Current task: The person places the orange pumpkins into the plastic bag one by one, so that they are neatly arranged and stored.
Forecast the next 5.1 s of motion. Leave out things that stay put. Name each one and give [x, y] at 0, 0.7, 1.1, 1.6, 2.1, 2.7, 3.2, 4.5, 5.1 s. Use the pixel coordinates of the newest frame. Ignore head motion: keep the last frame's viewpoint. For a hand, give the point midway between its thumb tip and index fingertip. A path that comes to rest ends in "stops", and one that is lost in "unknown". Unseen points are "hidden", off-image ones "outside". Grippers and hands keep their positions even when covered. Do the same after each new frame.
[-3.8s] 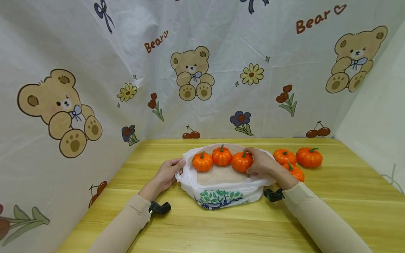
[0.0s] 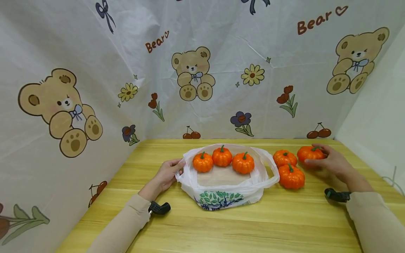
small orange pumpkin: [310, 155] [295, 141] [277, 143] [249, 148] [232, 161] [217, 166] [210, 167] [199, 178] [200, 177]
right hand: [313, 153] [296, 140] [278, 141] [250, 148] [230, 158] [215, 165] [210, 168] [199, 178] [204, 175]

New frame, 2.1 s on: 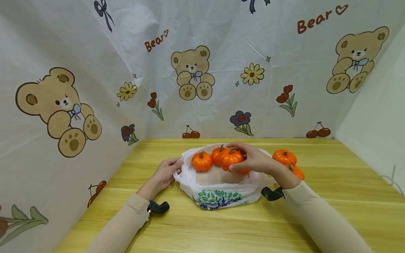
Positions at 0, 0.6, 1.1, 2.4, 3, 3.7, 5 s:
small orange pumpkin: [232, 160] [217, 166] [210, 167] [199, 178] stops
right hand: [230, 157] [215, 164] [210, 167] [199, 178] [203, 175] [223, 173] [271, 160]

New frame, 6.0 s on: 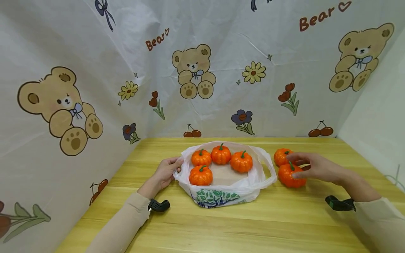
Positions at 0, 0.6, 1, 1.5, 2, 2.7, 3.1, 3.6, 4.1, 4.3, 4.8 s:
small orange pumpkin: [292, 176] [294, 177] [295, 177] [294, 170] [284, 164] [257, 158] [244, 157] [231, 161] [221, 164] [220, 165] [219, 167]
right hand: [293, 169] [294, 178] [295, 178] [294, 170] [283, 165] [257, 159] [245, 157] [230, 161] [222, 164] stops

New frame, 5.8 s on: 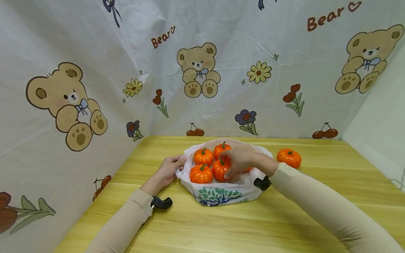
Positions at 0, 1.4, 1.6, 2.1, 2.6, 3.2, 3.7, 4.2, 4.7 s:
small orange pumpkin: [289, 158] [289, 158] [289, 158] [289, 158] [291, 158] [291, 153] [289, 148] [273, 153] [256, 161]
right hand: [224, 167] [280, 147] [286, 148] [289, 153] [287, 157] [289, 152] [282, 147] [266, 153] [252, 162]

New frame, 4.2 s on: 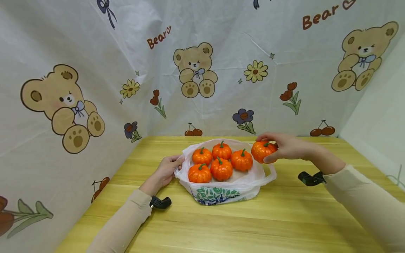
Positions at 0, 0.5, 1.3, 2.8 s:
small orange pumpkin: [264, 152] [249, 159] [245, 172] [246, 176]
right hand: [264, 152] [249, 161] [245, 173] [251, 180]

